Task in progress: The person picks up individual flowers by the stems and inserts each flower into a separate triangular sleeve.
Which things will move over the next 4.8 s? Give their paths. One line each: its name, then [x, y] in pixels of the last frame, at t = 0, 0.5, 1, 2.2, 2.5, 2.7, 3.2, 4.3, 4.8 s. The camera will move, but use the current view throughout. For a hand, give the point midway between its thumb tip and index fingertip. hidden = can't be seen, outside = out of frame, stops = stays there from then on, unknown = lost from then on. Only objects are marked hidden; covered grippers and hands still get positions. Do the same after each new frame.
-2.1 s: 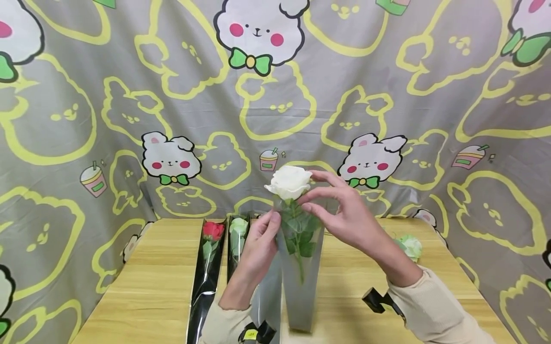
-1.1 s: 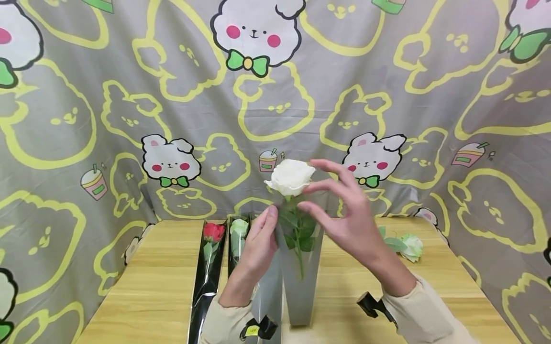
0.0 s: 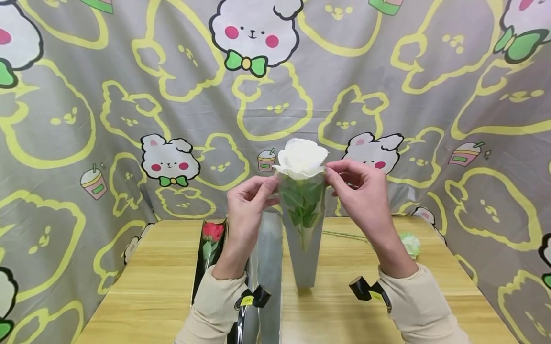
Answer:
white rose: [301, 186] [296, 186] [298, 191] [302, 193] [301, 191] [302, 191] [303, 195] [303, 198] [308, 194]
translucent gray flower sleeve: [304, 229] [299, 233] [297, 231] [296, 242] [293, 235] [296, 235] [302, 231] [304, 240] [306, 231]
left hand: [277, 181] [269, 180] [270, 179] [279, 180] [271, 177] [276, 176] [288, 183] [290, 184] [282, 189]
right hand: [325, 171] [324, 175] [324, 188] [310, 189] [335, 182] [326, 189] [329, 187] [331, 193] [331, 187]

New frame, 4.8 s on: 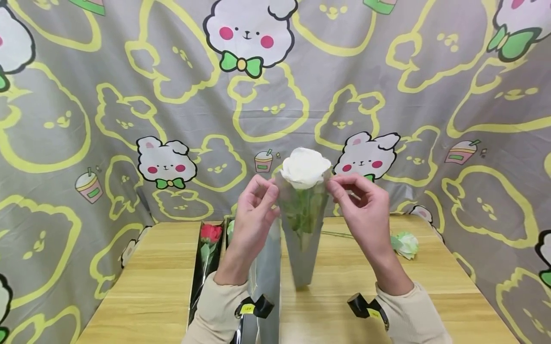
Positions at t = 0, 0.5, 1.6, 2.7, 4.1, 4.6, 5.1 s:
white rose: [304, 195] [299, 184] [294, 168] [296, 178] [297, 188] [289, 185] [286, 181]
translucent gray flower sleeve: [302, 232] [299, 227] [286, 213] [293, 219] [295, 214] [285, 207] [289, 210]
left hand: [278, 190] [271, 177] [270, 151] [269, 157] [268, 144] [263, 134] [253, 131]
right hand: [328, 188] [327, 172] [318, 155] [326, 150] [326, 143] [323, 136] [311, 190]

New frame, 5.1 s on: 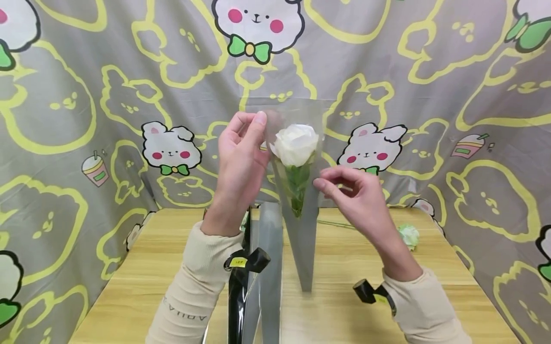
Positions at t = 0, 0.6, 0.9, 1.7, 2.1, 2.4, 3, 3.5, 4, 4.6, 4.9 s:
white rose: [296, 170] [300, 177] [322, 174] [311, 235] [306, 231] stops
translucent gray flower sleeve: [299, 199] [304, 208] [319, 216] [311, 275] [309, 270] stops
pale green rose: [405, 236] [405, 236] [405, 236] [405, 236] [405, 236] [405, 236] [368, 216] [397, 205] [378, 186] [375, 173] [360, 167]
translucent gray flower sleeve: [251, 308] [251, 308] [251, 308] [254, 283] [254, 276] [247, 267] [245, 258] [254, 261] [265, 258] [269, 260] [270, 257]
left hand: [265, 118] [268, 120] [274, 162] [256, 250] [253, 247] [241, 232] [238, 224] [253, 225] [272, 232] [277, 235] [280, 236]
right hand: [320, 180] [321, 191] [336, 190] [319, 245] [328, 244] [351, 233] [360, 224] [398, 213] [378, 203] [370, 201] [356, 200]

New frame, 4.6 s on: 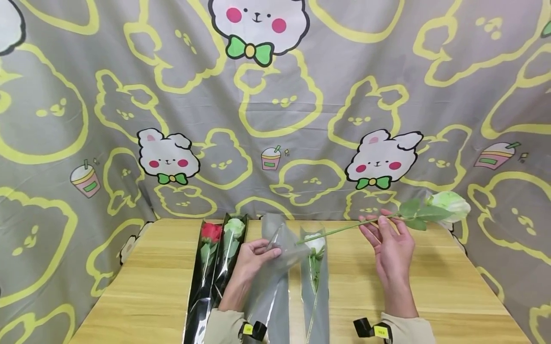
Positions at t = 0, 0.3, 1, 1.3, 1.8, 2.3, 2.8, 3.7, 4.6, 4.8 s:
pale green rose: [415, 214] [399, 209] [375, 200] [350, 199] [322, 206] [332, 215] [338, 214] [327, 213] [312, 216] [314, 217]
translucent gray flower sleeve: [269, 279] [271, 277] [283, 278] [284, 276] [285, 276] [288, 277] stops
left hand: [279, 251] [282, 252] [297, 256] [300, 255] [303, 256] [305, 263] [305, 258] [303, 254] stops
right hand: [382, 215] [367, 215] [348, 218] [336, 226] [320, 236] [348, 222] [349, 223] [339, 225] [329, 229] [328, 230]

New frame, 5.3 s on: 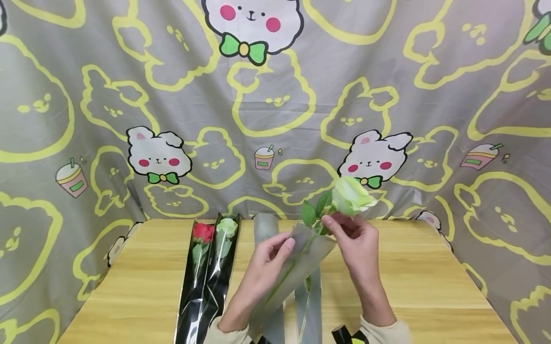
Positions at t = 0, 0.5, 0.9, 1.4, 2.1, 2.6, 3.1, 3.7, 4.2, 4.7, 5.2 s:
pale green rose: [327, 214] [323, 195] [328, 202] [318, 203] [323, 213] [312, 230] [298, 220] [300, 223] [305, 207] [300, 209] [300, 209]
translucent gray flower sleeve: [286, 274] [292, 266] [294, 274] [298, 279] [309, 293] [298, 295] [296, 288] [298, 289] [301, 280] [288, 268] [292, 267]
left hand: [297, 240] [302, 212] [299, 214] [294, 215] [297, 236] [295, 224] [276, 221] [284, 223] [320, 245] [313, 246] [313, 243]
right hand: [327, 219] [324, 192] [324, 193] [317, 197] [324, 212] [317, 231] [329, 219] [315, 230] [325, 209] [323, 215] [326, 191]

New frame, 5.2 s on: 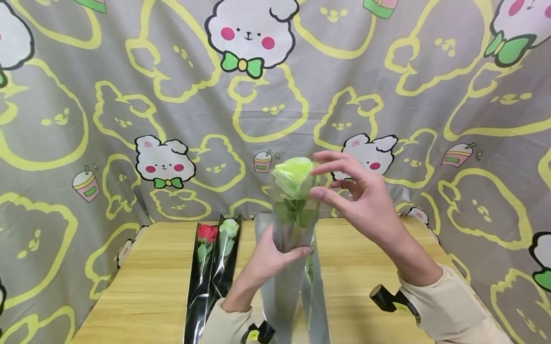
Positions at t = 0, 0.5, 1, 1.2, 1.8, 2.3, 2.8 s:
pale green rose: [295, 204] [294, 211] [293, 206] [289, 201] [281, 199] [289, 193] [297, 186]
translucent gray flower sleeve: [290, 256] [296, 253] [296, 241] [282, 232] [278, 233] [287, 223] [295, 229]
left hand: [307, 234] [293, 219] [277, 205] [276, 189] [267, 187] [305, 254] [295, 270]
right hand: [316, 187] [320, 192] [319, 179] [317, 171] [311, 162] [314, 151] [320, 149]

